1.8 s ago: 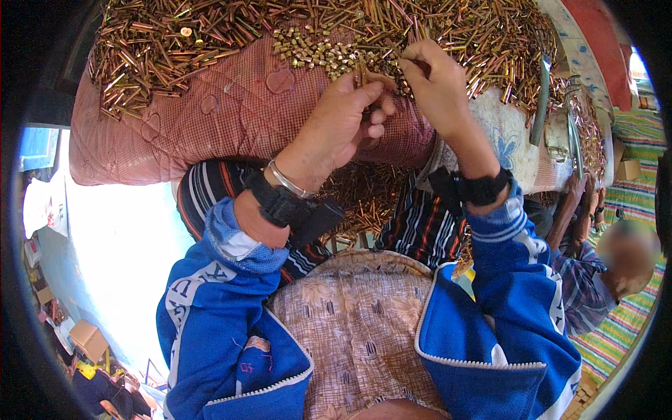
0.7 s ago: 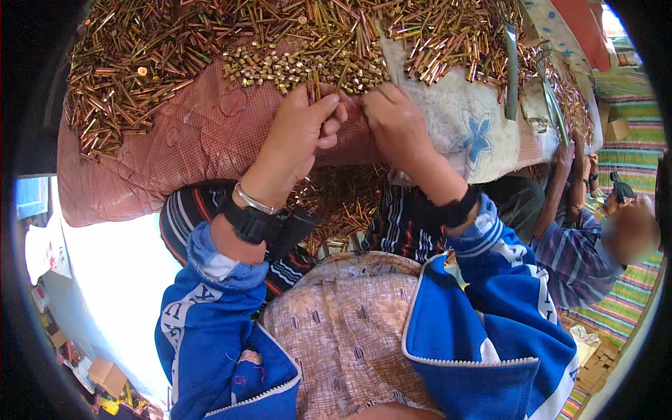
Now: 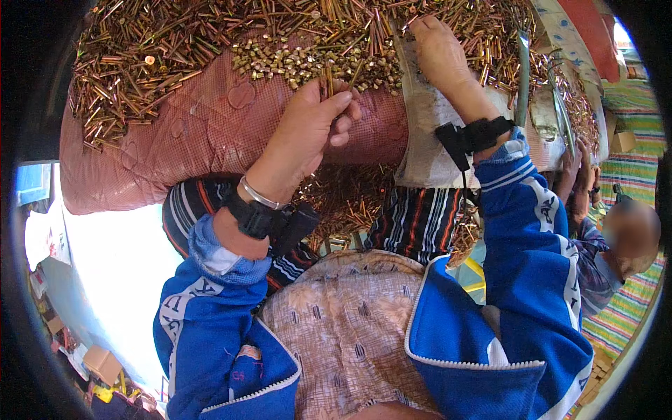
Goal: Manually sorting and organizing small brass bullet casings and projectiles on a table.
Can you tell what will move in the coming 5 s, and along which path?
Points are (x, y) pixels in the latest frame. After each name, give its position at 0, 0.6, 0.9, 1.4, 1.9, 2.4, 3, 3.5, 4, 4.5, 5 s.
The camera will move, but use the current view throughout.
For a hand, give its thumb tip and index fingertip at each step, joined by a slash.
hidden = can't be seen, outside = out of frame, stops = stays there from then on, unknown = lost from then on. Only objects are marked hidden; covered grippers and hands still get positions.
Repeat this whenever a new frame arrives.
bunch of brass sleeved pins: (327, 81) (329, 83) (334, 85) (331, 79) (325, 78) (319, 80) (327, 80) (332, 81) (333, 82) (340, 85) (349, 83)
brass tube casing: (413, 23) (388, 47) (390, 55) (355, 76) hidden hidden hidden hidden hidden hidden hidden
thin brass pin: hidden hidden hidden hidden (333, 41) (346, 85) (353, 75) (358, 74) (361, 77) (368, 83) hidden
brass tube casing: hidden hidden hidden hidden hidden hidden (423, 67) (423, 59) (423, 56) (393, 59) (369, 88)
left hand: (349, 94)/(350, 93) (349, 96)/(351, 93) (353, 101)/(353, 97) (352, 84)/(355, 91) (347, 87)/(349, 90) (339, 82)/(349, 90) (349, 93)/(348, 92) (353, 93)/(352, 93) (356, 97)/(354, 94) (360, 102)/(358, 98) (368, 95)/(370, 96)
right hand: (422, 42)/(416, 28) (404, 42)/(399, 36) (403, 46)/(402, 43) (359, 75)/(356, 80) (357, 56)/(343, 47) (361, 84)/(366, 71) (437, 73)/(432, 59) (437, 78)/(430, 68) (429, 42)/(429, 38) (416, 39)/(410, 43) (381, 65)/(376, 71)

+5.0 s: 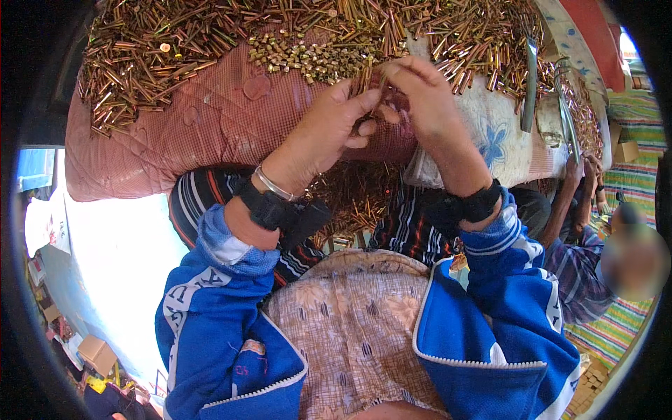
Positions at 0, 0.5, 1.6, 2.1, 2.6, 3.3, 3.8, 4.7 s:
thin brass pin: hidden (350, 39) (385, 80) (384, 77) (391, 82) hidden hidden hidden
brass tube casing: hidden hidden hidden (432, 35) (416, 51) (402, 72) hidden hidden
right hand: (395, 65)/(389, 71) (367, 41)/(362, 34) (424, 64)/(422, 57) (448, 53)/(432, 39) (430, 47)/(426, 42) (421, 57)/(418, 51) (404, 59)/(399, 55) (392, 49)/(385, 39)

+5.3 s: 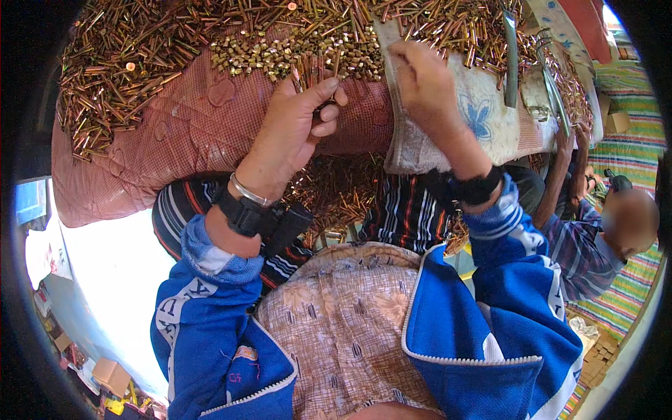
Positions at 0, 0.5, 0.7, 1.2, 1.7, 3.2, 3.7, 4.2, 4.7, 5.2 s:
bunch of brass sleeved pins: (311, 73) (320, 75) (324, 79) (328, 78) (326, 75) (312, 70) (317, 74) stops
thin brass pin: (336, 65) (352, 70) (356, 76) hidden hidden hidden hidden hidden hidden hidden
brass tube casing: hidden (406, 34) (384, 40) (378, 56) (353, 86) hidden hidden hidden hidden hidden
thin brass pin: hidden hidden hidden hidden hidden (351, 32) (346, 65) (349, 70) stops
left hand: (333, 81)/(335, 80) (347, 88)/(344, 84) (350, 93)/(347, 87) (352, 97)/(349, 89) (355, 86)/(354, 86) (335, 79)/(336, 77) (344, 88)/(345, 88) (346, 91)/(347, 91) (342, 83)/(341, 82) (336, 81)/(331, 84)
right hand: (397, 65)/(390, 51) (414, 41)/(408, 29) (411, 26)/(404, 23) (402, 34)/(395, 29) (375, 56)/(370, 55) (364, 33)/(361, 27) (445, 59)/(442, 53) (420, 67)/(438, 60) (429, 65)/(445, 56) (432, 68)/(438, 55)

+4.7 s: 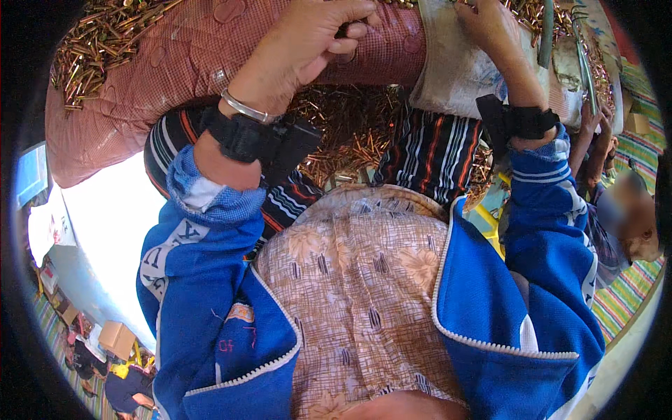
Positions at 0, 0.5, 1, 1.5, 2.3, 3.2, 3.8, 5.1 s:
bunch of brass sleeved pins: outside outside outside outside outside outside outside (366, 9)
thin brass pin: hidden hidden hidden hidden hidden (380, 1) (376, 23) (396, 20)
left hand: (372, 1)/(370, 2) outside/(359, 3) (369, 13)/(366, 9) (379, 21)/(375, 17) (380, 5)/(384, 7) outside/(368, 3) (371, 3)/(370, 6) (387, 28)/(386, 22)
right hand: (465, 6)/(481, 2) (469, 8)/outside outside outside outside (395, 5)/outside (386, 48)/(383, 7) outside

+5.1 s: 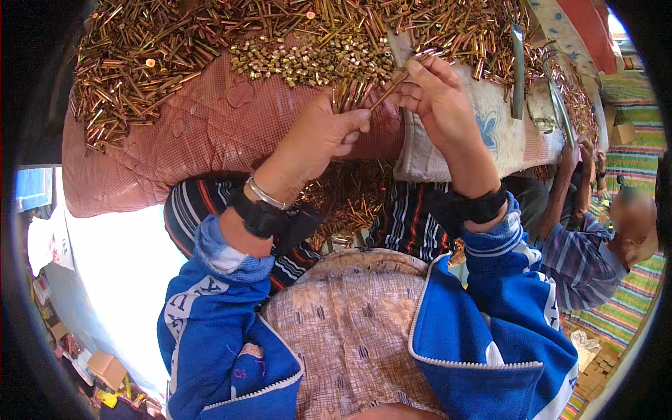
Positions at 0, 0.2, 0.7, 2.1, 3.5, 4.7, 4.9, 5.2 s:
bunch of brass sleeved pins: (350, 97) (351, 95) (341, 83) (342, 89) (349, 97) (342, 90) stops
thin brass pin: hidden hidden hidden (378, 21) (376, 104) hidden hidden hidden
thin brass pin: hidden hidden hidden hidden hidden hidden (399, 31) (411, 49)
left hand: (367, 113)/(366, 107) (367, 116)/(367, 110) (364, 96)/(364, 96) (364, 104)/(366, 104) (369, 118)/(364, 108) (364, 107)/(366, 101) (367, 107)/(371, 97) (363, 102)/(369, 100)
right hand: (416, 63)/(407, 64) (409, 70)/(398, 70) (385, 51)/(384, 47) (383, 23)/(389, 19) (412, 67)/(406, 67) (420, 46)/(417, 31) (411, 34)/(407, 21) (412, 54)/(414, 44)

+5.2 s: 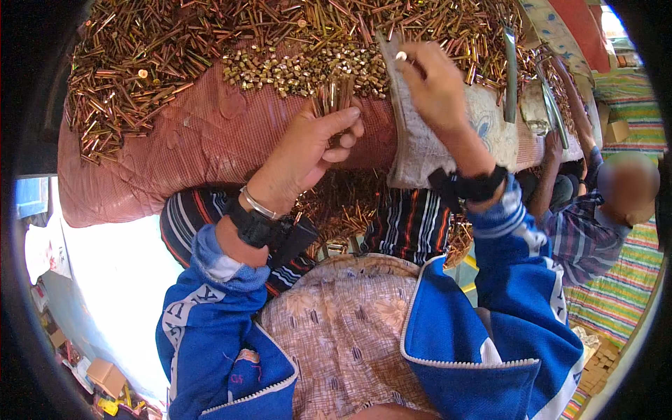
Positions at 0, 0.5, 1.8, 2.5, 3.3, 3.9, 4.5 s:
bunch of brass sleeved pins: (333, 98) (340, 105) (348, 109) (347, 107) (343, 110) (348, 114) (351, 114)
thin brass pin: (402, 57) (365, 116) hidden hidden hidden hidden hidden
yellow-green brass tube casing: hidden hidden (379, 110) (367, 104) (361, 104) (364, 112) (368, 111)
thin brass pin: hidden hidden hidden (362, 26) (379, 124) (377, 112) (379, 111)
left hand: (355, 112)/(361, 109) (358, 117)/(364, 124) (369, 125)/(373, 117) (369, 123)/(368, 123) (365, 124)/(359, 115) (372, 134)/(370, 132) (370, 133)/(368, 134)
right hand: (403, 62)/(405, 52) (375, 132)/(374, 123) (392, 95)/(389, 95) (364, 34)/(374, 28) (392, 115)/(392, 112) (428, 72)/(441, 67) (441, 83)/(444, 75)

